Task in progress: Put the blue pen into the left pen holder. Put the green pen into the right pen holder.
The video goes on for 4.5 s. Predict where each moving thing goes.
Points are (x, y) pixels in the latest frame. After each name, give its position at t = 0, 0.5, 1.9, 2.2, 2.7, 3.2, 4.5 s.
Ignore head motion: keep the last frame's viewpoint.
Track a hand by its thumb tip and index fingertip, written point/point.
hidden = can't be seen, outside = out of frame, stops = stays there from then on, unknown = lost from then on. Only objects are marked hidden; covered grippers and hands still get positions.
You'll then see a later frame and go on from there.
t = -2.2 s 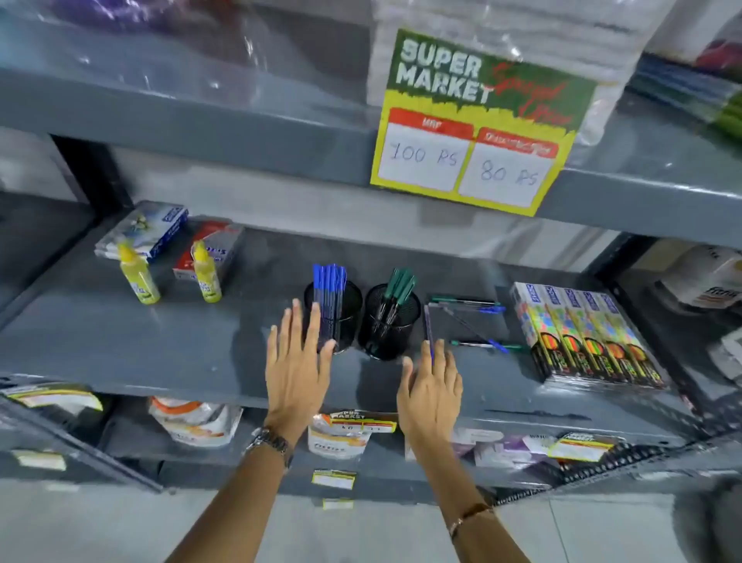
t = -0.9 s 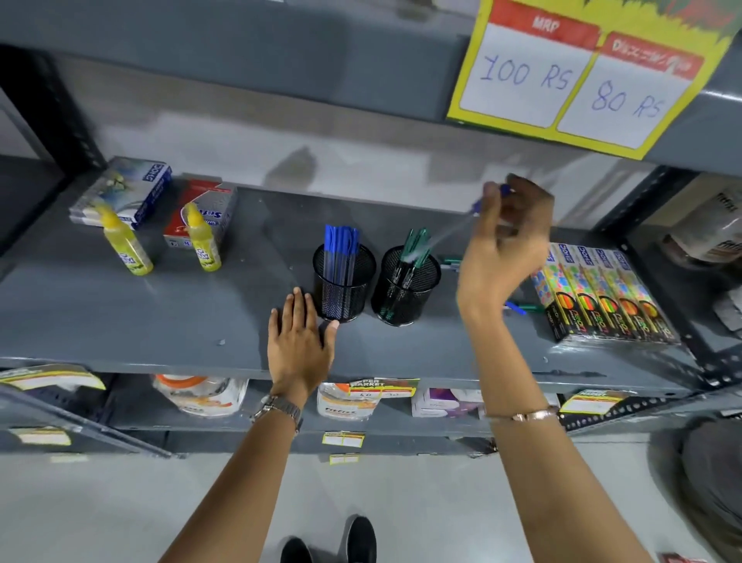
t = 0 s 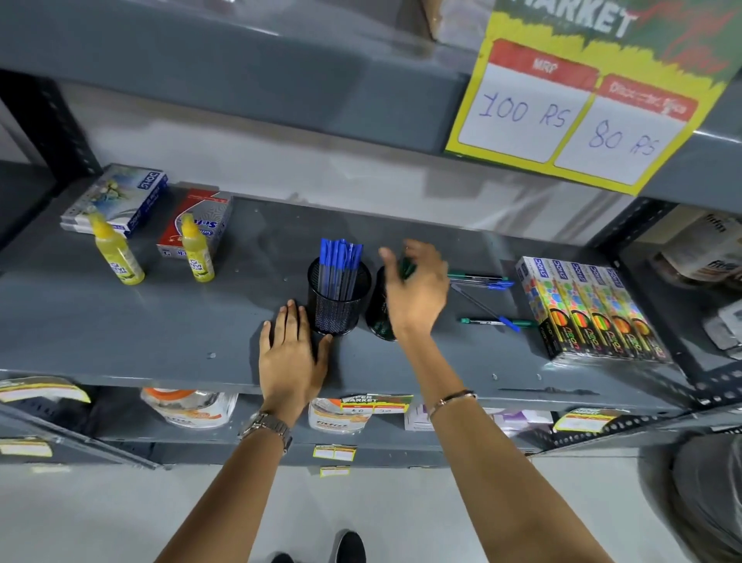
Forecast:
blue-capped clear pen: (486, 308) (479, 306) (354, 279) hidden hidden hidden hidden
blue-capped clear pen: (481, 286) (481, 286) (481, 286) (481, 286) (476, 290) (469, 308) (368, 257)
right hand: (386, 246)/(405, 244) (501, 335)/(502, 321) (374, 253)/(381, 248) (469, 289)/(483, 279) (464, 297)/(474, 290) (471, 316)/(479, 313) (361, 250)/(382, 223)

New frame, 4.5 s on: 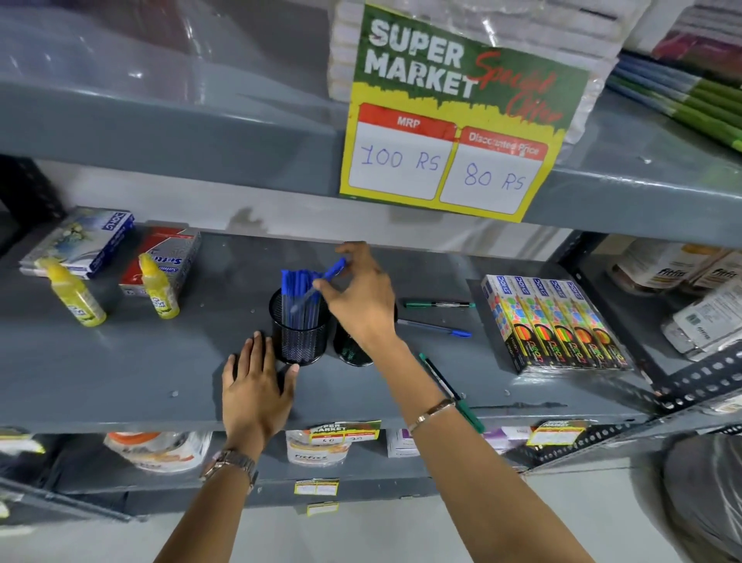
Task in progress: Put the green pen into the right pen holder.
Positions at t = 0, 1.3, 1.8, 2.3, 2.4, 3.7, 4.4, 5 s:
blue-capped clear pen: (435, 327) (432, 330) (433, 276) (306, 284) (303, 293) hidden hidden hidden
green-capped black pen: (450, 391) (450, 391) (450, 391) (450, 391) (450, 391) (433, 358) (439, 273) (369, 313)
right hand: (315, 279)/(335, 252) (453, 343)/(457, 337) (448, 278)/(455, 265) (322, 266)/(326, 242) (314, 280)/(317, 261) (425, 368)/(446, 360) (435, 266)/(471, 263) (371, 298)/(388, 300)

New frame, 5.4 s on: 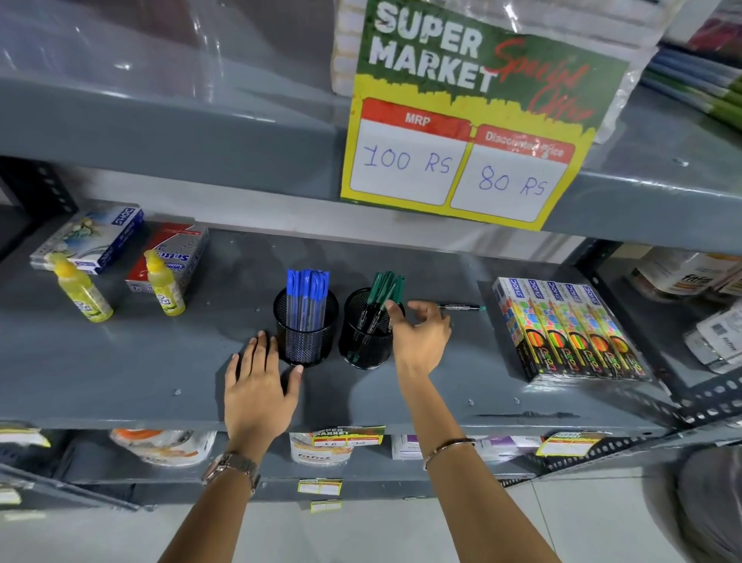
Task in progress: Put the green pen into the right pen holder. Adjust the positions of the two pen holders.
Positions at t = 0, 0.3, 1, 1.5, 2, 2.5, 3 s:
green-capped black pen: (453, 306) (453, 306) (457, 297) (390, 304) (382, 303) hidden hidden
left hand: (296, 366)/(269, 350) (295, 367)/(268, 349) (295, 366)/(268, 348) (295, 368)/(269, 350) (295, 367)/(271, 349) (309, 360)/(247, 317) (322, 359)/(296, 315)
right hand: (390, 298)/(408, 305) (439, 295)/(452, 299) (451, 290)/(462, 291) (395, 289)/(408, 291) (382, 294)/(407, 293) (355, 338)/(390, 311) (349, 349)/(390, 316)

